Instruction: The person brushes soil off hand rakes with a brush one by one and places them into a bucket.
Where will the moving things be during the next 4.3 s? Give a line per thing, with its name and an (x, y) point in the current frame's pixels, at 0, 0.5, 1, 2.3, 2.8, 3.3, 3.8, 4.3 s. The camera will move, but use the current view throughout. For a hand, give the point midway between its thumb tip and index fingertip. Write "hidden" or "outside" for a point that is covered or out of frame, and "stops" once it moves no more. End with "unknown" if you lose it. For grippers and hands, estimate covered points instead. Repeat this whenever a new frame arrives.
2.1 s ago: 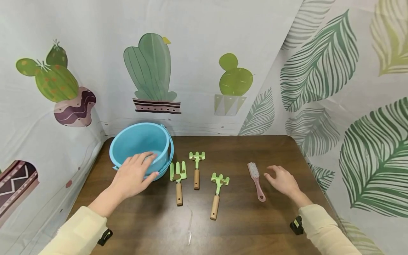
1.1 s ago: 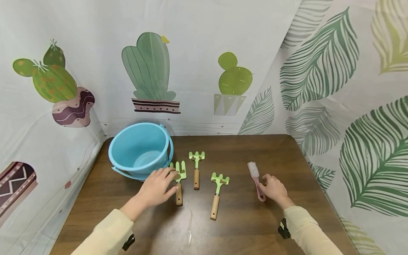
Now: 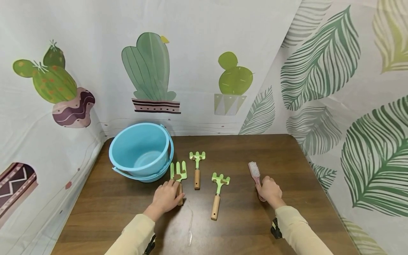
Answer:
left hand: (182, 190) (183, 190) (181, 190) (180, 190) (179, 190) (176, 190) (173, 190) (170, 189)

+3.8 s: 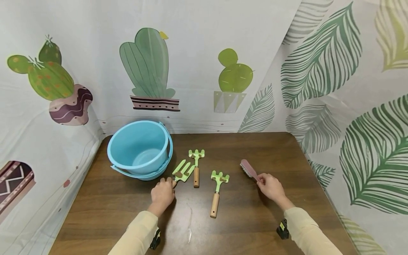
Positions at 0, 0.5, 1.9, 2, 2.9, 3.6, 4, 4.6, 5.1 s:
green three-pronged garden fork with wooden handle: (177, 180) (175, 180) (189, 179) (190, 179) (201, 179) (202, 180) (201, 180) (197, 179) (196, 179)
pink scrub brush: (255, 176) (257, 172) (239, 169) (237, 169) (219, 173) (219, 174) (221, 174) (224, 174) (228, 175)
left hand: (172, 188) (169, 187) (180, 184) (182, 183) (193, 182) (194, 182) (193, 182) (190, 183) (189, 182)
right hand: (260, 181) (263, 177) (245, 174) (242, 173) (224, 175) (224, 176) (225, 176) (230, 176) (234, 176)

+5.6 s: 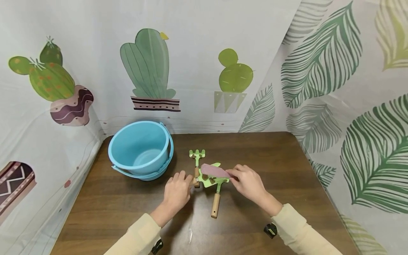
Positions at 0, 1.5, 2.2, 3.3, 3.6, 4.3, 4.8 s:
pink scrub brush: (225, 174) (230, 174) (234, 171) (220, 177) (219, 178) (227, 175) (233, 173)
right hand: (230, 176) (236, 176) (240, 173) (226, 178) (225, 179) (232, 177) (238, 176)

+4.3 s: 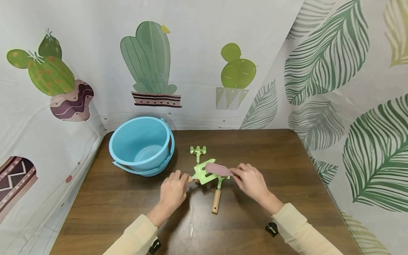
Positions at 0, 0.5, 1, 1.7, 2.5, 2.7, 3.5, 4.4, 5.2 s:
pink scrub brush: (228, 172) (234, 170) (238, 169) (232, 171) (224, 173) (223, 174) (228, 172) (240, 166) (243, 162)
left hand: (187, 181) (186, 182) (185, 182) (187, 183) (194, 184) (195, 184) (193, 183) (190, 184) (196, 187)
right hand: (234, 174) (239, 173) (244, 172) (238, 173) (229, 174) (228, 176) (234, 174) (247, 169) (250, 166)

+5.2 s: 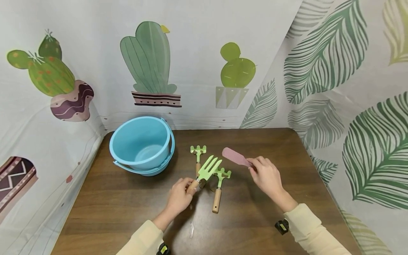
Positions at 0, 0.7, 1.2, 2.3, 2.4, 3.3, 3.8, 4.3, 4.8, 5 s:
pink scrub brush: (244, 161) (242, 159) (241, 159) (231, 167) (229, 167) (222, 173) (226, 170) (234, 166) (239, 164) (231, 167)
left hand: (197, 186) (202, 188) (206, 190) stops
right hand: (251, 164) (248, 163) (248, 162) (236, 169) (235, 170) (228, 175) (232, 172) (240, 169) (245, 168) (237, 170)

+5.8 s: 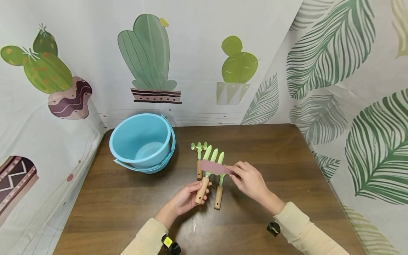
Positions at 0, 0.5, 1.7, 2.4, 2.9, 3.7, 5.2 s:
green three-pronged garden fork with wooden handle: (207, 175) (207, 175) (204, 179) (190, 172) (180, 163) (169, 155) (145, 140)
pink scrub brush: (224, 170) (227, 169) (240, 159) (242, 160) (242, 161) (242, 162) (242, 165)
left hand: (208, 184) (207, 185) (205, 189) (189, 182) (177, 174) (164, 163) (137, 145)
right hand: (230, 172) (233, 171) (246, 163) (248, 164) (249, 165) (249, 167) (249, 169)

